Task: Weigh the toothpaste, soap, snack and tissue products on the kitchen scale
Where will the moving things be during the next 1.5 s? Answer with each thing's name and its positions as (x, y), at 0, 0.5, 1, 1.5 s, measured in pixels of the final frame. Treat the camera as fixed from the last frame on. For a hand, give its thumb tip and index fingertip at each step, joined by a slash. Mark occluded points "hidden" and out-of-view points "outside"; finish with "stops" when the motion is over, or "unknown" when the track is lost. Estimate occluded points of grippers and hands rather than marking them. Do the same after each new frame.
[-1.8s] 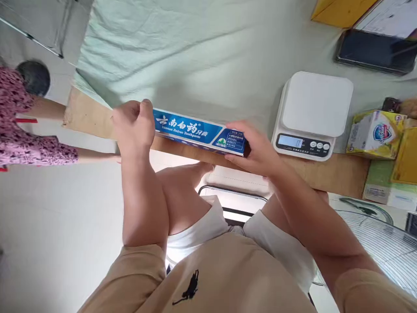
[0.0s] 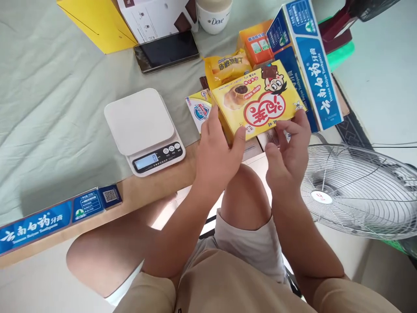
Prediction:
yellow cream puff snack box: (258, 101) (222, 102) (84, 117) (82, 133)
left hand: (247, 127)/(222, 104) (196, 148)/(187, 114) (55, 154)/(93, 132) (0, 178)/(32, 138)
right hand: (269, 147)/(277, 124) (271, 154)/(279, 123) (144, 154)/(143, 132) (167, 147)/(158, 122)

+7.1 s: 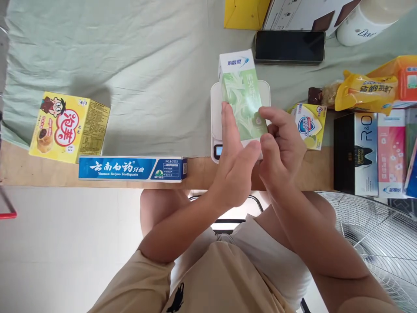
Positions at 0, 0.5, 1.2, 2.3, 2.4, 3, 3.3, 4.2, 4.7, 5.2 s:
light green toothpaste box: (242, 100) (245, 109) (245, 109) (237, 101) (197, 101) (130, 154) (129, 150) (129, 143) stops
yellow Safeguard soap box: (308, 125) (308, 125) (308, 125) (308, 125) (308, 125) (308, 125) (308, 125) (308, 125) (309, 125) (245, 102)
left hand: (254, 136)/(235, 98) (204, 132)/(188, 91) (200, 134)/(192, 102) outside outside (21, 165)/(70, 151) (28, 159)/(86, 141) (310, 178)/(299, 148) (336, 161)/(306, 132) unknown
right hand: (264, 135)/(257, 115) (295, 139)/(288, 122) (228, 163)/(246, 142) (233, 151)/(262, 120) (209, 156)/(220, 121) (162, 156)/(151, 140) (154, 154)/(134, 144) (312, 163)/(328, 140) (314, 160)/(311, 137) (243, 148)/(247, 112)

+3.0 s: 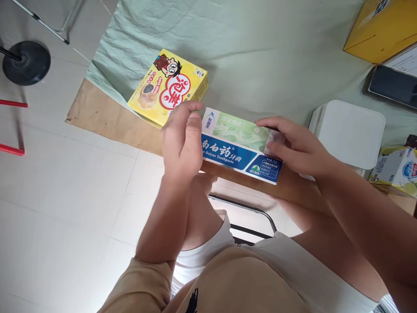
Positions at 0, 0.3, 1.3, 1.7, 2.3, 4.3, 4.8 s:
light green toothpaste box: (238, 133) (231, 128) (228, 122) stops
yellow Safeguard soap box: (397, 170) (397, 170) (397, 170) (416, 165) (388, 123) outside (248, 46)
left hand: (196, 108)/(207, 110) (202, 104)/(208, 106) outside outside/(412, 171) unknown
right hand: (265, 146)/(254, 126) (254, 141)/(235, 124) (414, 203)/outside outside (385, 166)/(388, 133) outside (278, 73)/(288, 45)

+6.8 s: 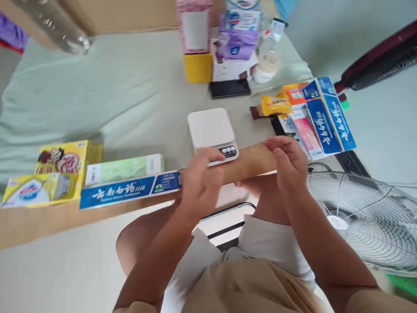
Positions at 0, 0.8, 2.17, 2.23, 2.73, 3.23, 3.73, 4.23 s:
silver and black R&O toothpaste box: (287, 129) (292, 130) (208, 118) (208, 119) (208, 125) (208, 125) (205, 120) (131, 126)
right hand: (275, 148)/(269, 140) (297, 167)/(299, 155) (212, 146)/(210, 129) (220, 140)/(217, 121) (239, 135)/(234, 120) (234, 134)/(229, 121) (211, 152)/(215, 130) (160, 152)/(145, 127)

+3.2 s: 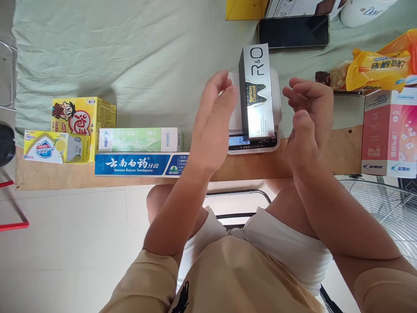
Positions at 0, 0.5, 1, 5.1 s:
silver and black R&O toothpaste box: (257, 93) (252, 83) (142, 77) (137, 117)
left hand: (233, 83)/(230, 73) (270, 98)/(261, 79) (92, 68)/(131, 75) (220, 121)/(219, 119)
right hand: (293, 115)/(289, 91) (245, 137)/(257, 103) (178, 125)/(159, 83) (332, 91)/(316, 82)

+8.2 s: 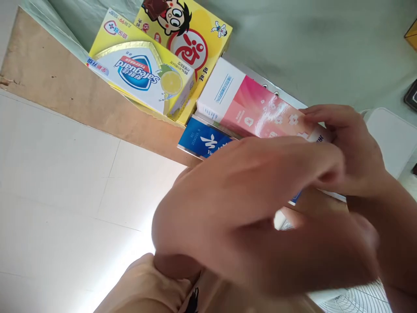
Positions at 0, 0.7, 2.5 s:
pink toothpaste box: (261, 111) (248, 106) (248, 106)
left hand: (275, 193)/(290, 171) (375, 172)/(345, 186) outside
right hand: (285, 190)/(301, 122) (408, 219)/outside outside

